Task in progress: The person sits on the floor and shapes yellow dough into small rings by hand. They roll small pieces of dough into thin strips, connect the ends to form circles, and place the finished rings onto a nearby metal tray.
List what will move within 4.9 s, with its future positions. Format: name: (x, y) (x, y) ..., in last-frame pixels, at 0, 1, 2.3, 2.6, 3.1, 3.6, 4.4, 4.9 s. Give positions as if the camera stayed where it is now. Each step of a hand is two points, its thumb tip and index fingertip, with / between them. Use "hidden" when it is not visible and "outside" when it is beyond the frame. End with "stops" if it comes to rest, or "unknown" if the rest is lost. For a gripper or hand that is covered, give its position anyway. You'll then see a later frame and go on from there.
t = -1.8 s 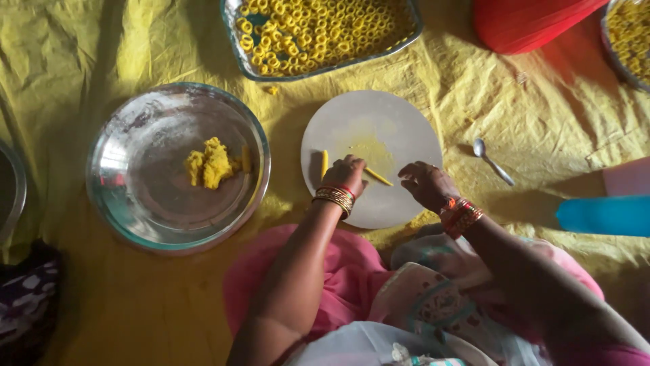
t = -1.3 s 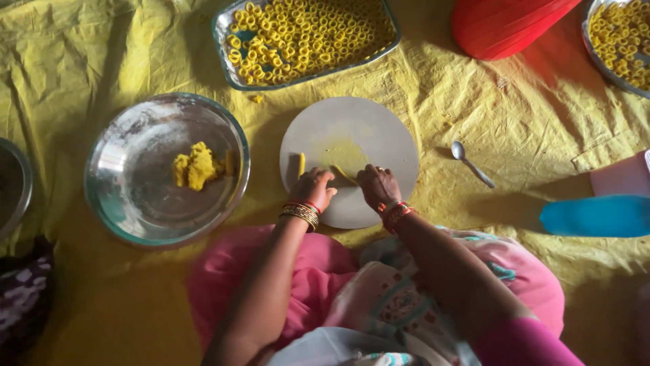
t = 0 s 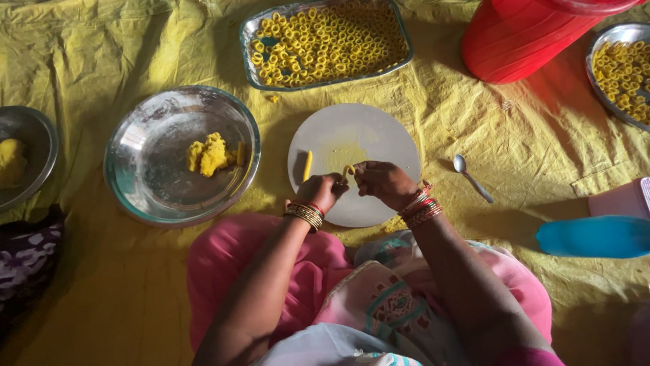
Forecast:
thin yellow dough strip shaped into a ring: (348, 171) (345, 171) (352, 169) (357, 168) (368, 162) (372, 159) (356, 175) (356, 178)
left hand: (347, 186)/(343, 183) (349, 183)/(346, 184) (331, 162)/(332, 167) (331, 163)/(333, 167) (331, 163)/(332, 168) (332, 165)/(333, 169) (343, 166)/(346, 164) (349, 173)/(350, 166)
right hand: (362, 170)/(356, 173) (351, 174)/(347, 166) (362, 163)/(353, 174) (358, 166)/(355, 174) (367, 162)/(370, 167) (375, 155)/(371, 164) (366, 170)/(360, 174) (363, 170)/(356, 177)

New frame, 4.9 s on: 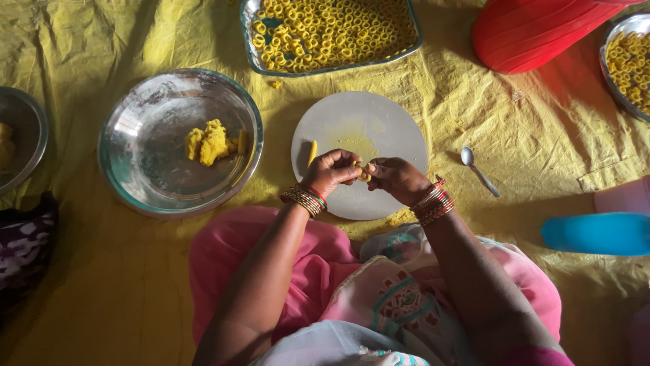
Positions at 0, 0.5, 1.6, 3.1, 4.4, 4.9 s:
left hand: (357, 169)/(358, 161) (356, 168)/(356, 161) (356, 167)/(354, 164) (355, 167)/(352, 163) (356, 154)/(346, 151) (353, 164)/(346, 145)
right hand: (372, 166)/(364, 172) (370, 167)/(365, 171) (366, 169)/(368, 168) (370, 168)/(365, 167) (354, 131)/(355, 117) (371, 158)/(364, 156)

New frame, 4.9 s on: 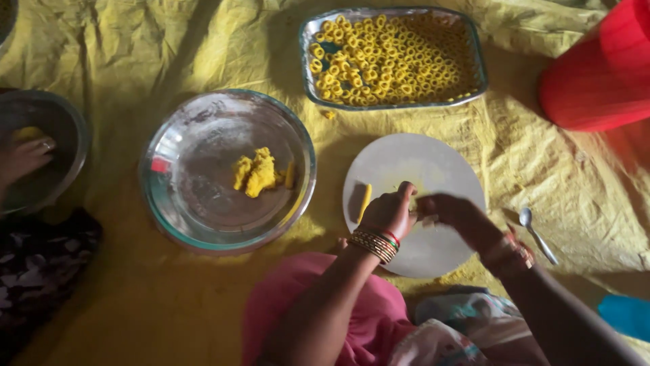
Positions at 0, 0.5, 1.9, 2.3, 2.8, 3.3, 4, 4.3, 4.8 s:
short thick yellow dough strip: (365, 202) (365, 202) (412, 233) (413, 234) (417, 229) (419, 223) (411, 209) hidden hidden
left hand: (418, 214)/(411, 191) (432, 245)/(432, 212) (389, 221)/(394, 216) (394, 224)/(394, 215) (394, 222)/(393, 214) (401, 211)/(397, 203) (375, 216)/(367, 197) stops
right hand: (434, 206)/(423, 200) (441, 236)/(431, 237) (442, 231)/(443, 226) (429, 237)/(430, 237) (427, 238)/(427, 230) (447, 199)/(449, 189) (401, 216)/(419, 186) (398, 223)/(415, 194) (400, 216)/(421, 193)

